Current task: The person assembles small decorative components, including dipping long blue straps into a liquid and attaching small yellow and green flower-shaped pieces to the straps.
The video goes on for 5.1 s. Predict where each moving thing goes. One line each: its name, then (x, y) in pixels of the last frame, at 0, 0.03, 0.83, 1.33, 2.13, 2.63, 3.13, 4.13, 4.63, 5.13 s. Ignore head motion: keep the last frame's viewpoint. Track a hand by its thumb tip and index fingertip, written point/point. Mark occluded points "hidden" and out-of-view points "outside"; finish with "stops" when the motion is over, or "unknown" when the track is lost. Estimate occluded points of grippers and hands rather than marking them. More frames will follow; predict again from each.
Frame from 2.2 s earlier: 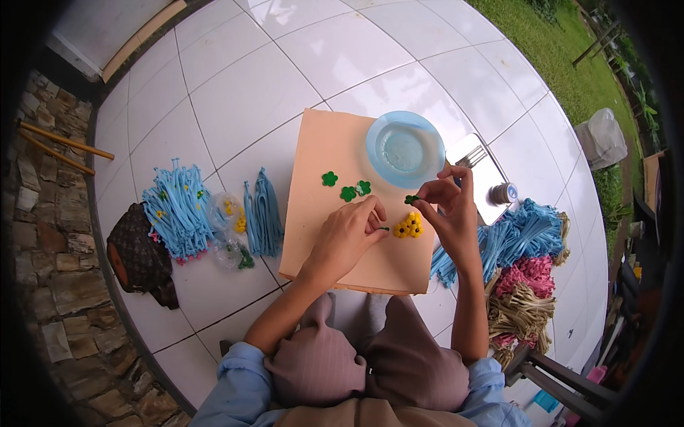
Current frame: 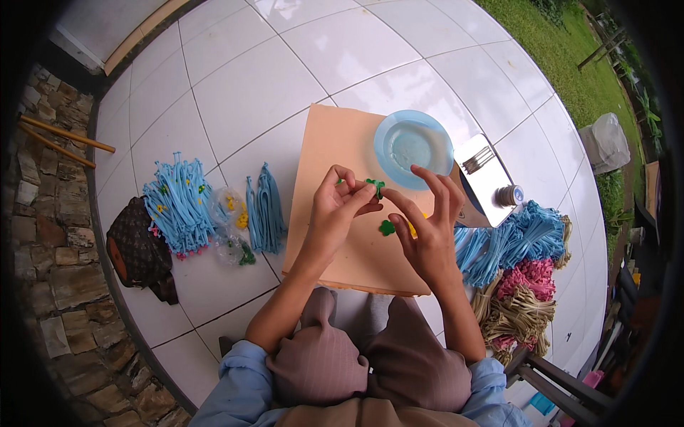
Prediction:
green flower piece: (375, 188) (375, 188) (363, 214) (358, 214) stops
green flower piece: (387, 227) (387, 227) (386, 227) (390, 199) (377, 186) (384, 195) (381, 205) stops
yellow flower piece: hidden hidden hidden hidden hidden hidden (408, 228) (380, 204) (372, 192) (379, 188)
left hand: (371, 185)/(353, 184) (370, 185)/(353, 184) (356, 210)/(353, 205) (381, 207)/(381, 192) (368, 189)/(365, 185) (375, 196)/(372, 192) (374, 204)/(372, 199) (374, 198)/(372, 194) (366, 191)/(367, 181) (370, 189)/(375, 175)
right hand: (392, 217)/(390, 193) (393, 218)/(390, 194) (391, 231)/(390, 210) (401, 192)/(413, 176) (388, 212)/(396, 184) (417, 216)/(423, 193) (417, 236)/(415, 214) (398, 212)/(411, 182) (392, 191)/(405, 167) (391, 219)/(394, 191)

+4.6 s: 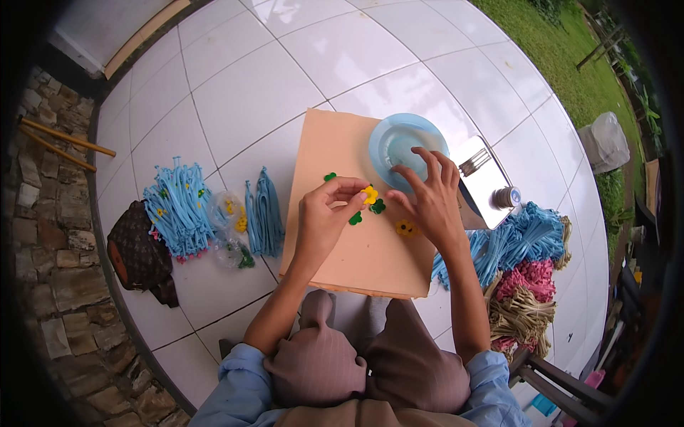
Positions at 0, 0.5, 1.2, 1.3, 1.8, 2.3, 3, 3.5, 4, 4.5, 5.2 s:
yellow flower piece: (369, 195) (375, 191) (339, 205) (331, 213) hidden hidden hidden hidden hidden hidden hidden
yellow flower piece: hidden hidden hidden (405, 227) (404, 228) (388, 191) (392, 211) (360, 187) (364, 191) (373, 189) (382, 219)
yellow flower piece: hidden hidden hidden hidden hidden hidden (417, 196) (404, 221) stops
left hand: (363, 195)/(364, 184) (367, 192)/(372, 179) (334, 205)/(335, 193) (327, 212)/(328, 202) (338, 210)/(339, 202) (379, 199)/(378, 193) (386, 211)/(385, 196) (356, 192)/(353, 178) (359, 193)/(357, 178) (367, 191)/(368, 179) (374, 212)/(374, 203)
right hand: (389, 194)/(402, 170) (387, 222)/(390, 194) (421, 224)/(427, 205) (421, 229)/(426, 211) (410, 233)/(413, 218) (411, 199)/(416, 179) (419, 196)/(433, 172) (410, 212)/(412, 184) (390, 191)/(401, 163) (381, 222)/(388, 191) (418, 205)/(429, 180)

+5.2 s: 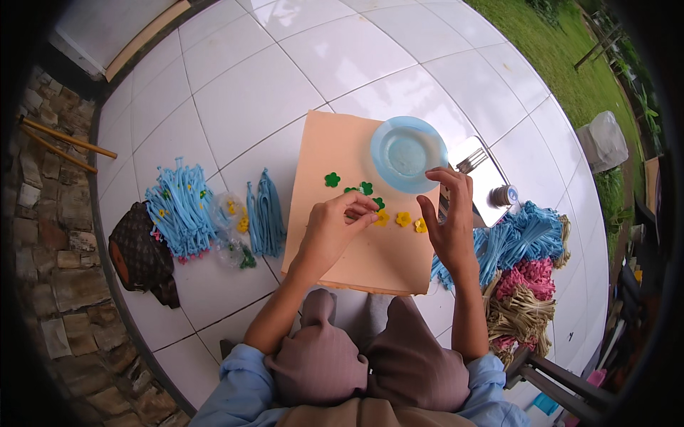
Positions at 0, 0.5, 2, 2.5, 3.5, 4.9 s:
yellow flower piece: (403, 219) (402, 218) (372, 198) (380, 203) (393, 223) (393, 223)
yellow flower piece: (420, 225) (420, 225) (420, 225) (420, 225) (402, 206) (380, 192)
left hand: (373, 211)/(373, 202) (371, 225)/(368, 220) (368, 193)/(368, 182) (374, 197)/(372, 185) (395, 208)/(395, 194) (368, 193)/(373, 181)
right hand: (416, 203)/(426, 178) (408, 224)/(409, 207) (385, 224)/(383, 200) (410, 218)/(413, 201) (414, 203)/(423, 183) (396, 218)/(388, 196)

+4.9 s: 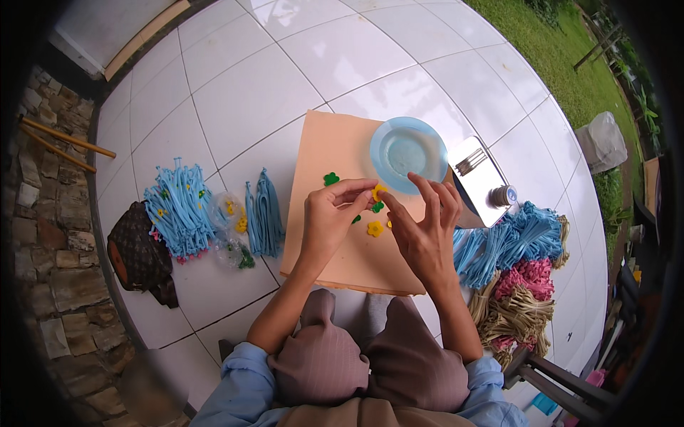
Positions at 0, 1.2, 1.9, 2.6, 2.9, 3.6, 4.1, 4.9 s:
yellow flower piece: (379, 192) hidden (416, 226) stops
small bunch of blue straps: hidden hidden hidden hidden (261, 218) (247, 223) (192, 202) (389, 215)
bundle of blue straps: (263, 216) (263, 216) (263, 216) (260, 210) (253, 222) (240, 234) (244, 235) (259, 238)
left hand: (367, 193)/(373, 181) (222, 201)/(228, 193) (267, 240)/(260, 229) (270, 231)/(253, 216) (249, 207)/(244, 197) (246, 222)/(242, 216) (236, 213)/(232, 207) (372, 210)/(373, 173)
right hand: (395, 218)/(388, 196) (321, 195)/(321, 179) (297, 233)/(300, 219) (272, 224)/(284, 204) (270, 239)/(280, 219) (246, 217)/(260, 193) (194, 158)/(209, 119) (401, 236)/(483, 139)

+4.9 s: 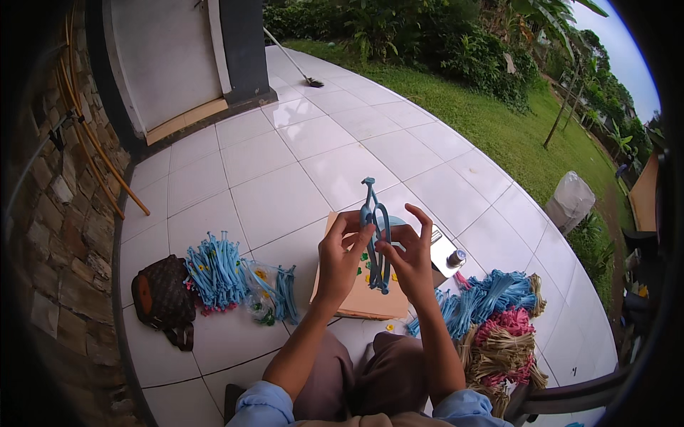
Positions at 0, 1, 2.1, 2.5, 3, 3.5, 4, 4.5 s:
small bunch of blue straps: (375, 233) (392, 255) (407, 274) (421, 283) (406, 280) (368, 263) (339, 271) (316, 276)
left hand: (369, 225)/(369, 219) (391, 253)/(392, 256) (395, 268)/(411, 282) (405, 283)/(413, 294) (399, 274)/(407, 284) (360, 247)/(375, 259) (319, 241)/(333, 274) (315, 259)/(314, 272)
right hand: (380, 242)/(407, 205) (480, 231)/(513, 221) (469, 256)/(487, 235) (475, 257)/(491, 241) (479, 254)/(494, 244) (426, 282)/(430, 259) (395, 258)/(396, 246) (363, 279)/(361, 260)

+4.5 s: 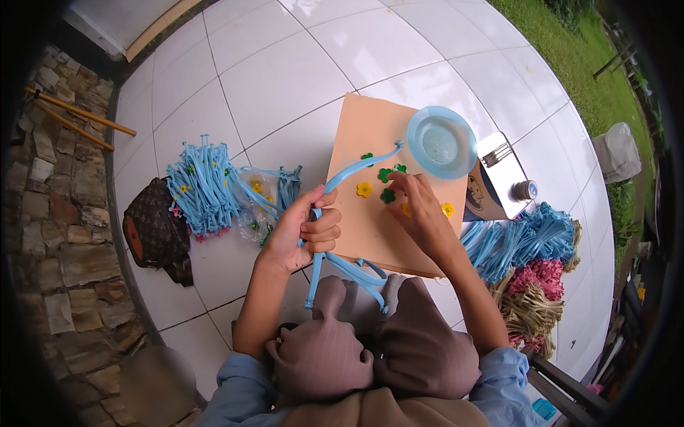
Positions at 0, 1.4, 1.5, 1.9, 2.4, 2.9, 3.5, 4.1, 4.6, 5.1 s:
green flower piece: (388, 195) (382, 229) (383, 230) (410, 206) (392, 200) (391, 200) (388, 196) (353, 190) hidden hidden
small bunch of blue straps: (318, 213) (347, 218) (348, 217) (365, 217) (382, 213) (381, 214) (380, 211) (333, 217) (284, 211) (238, 252)
left hand: (317, 182)/(314, 207) (376, 218)/(351, 215) (378, 218)/(352, 215) (363, 197)/(372, 225) (374, 204)/(387, 220) (372, 205)/(384, 223) (370, 203)/(382, 220) (329, 205)/(343, 226) (201, 189)/(181, 173) (214, 267)/(217, 242)
right hand: (394, 206)/(394, 177) (390, 243)/(397, 223) (392, 242)/(399, 224) (419, 211)/(447, 191) (408, 202)/(432, 191) (405, 203)/(432, 193) (386, 199)/(429, 175) (380, 197)/(404, 161) (278, 212)/(294, 127) (321, 278)/(317, 182)

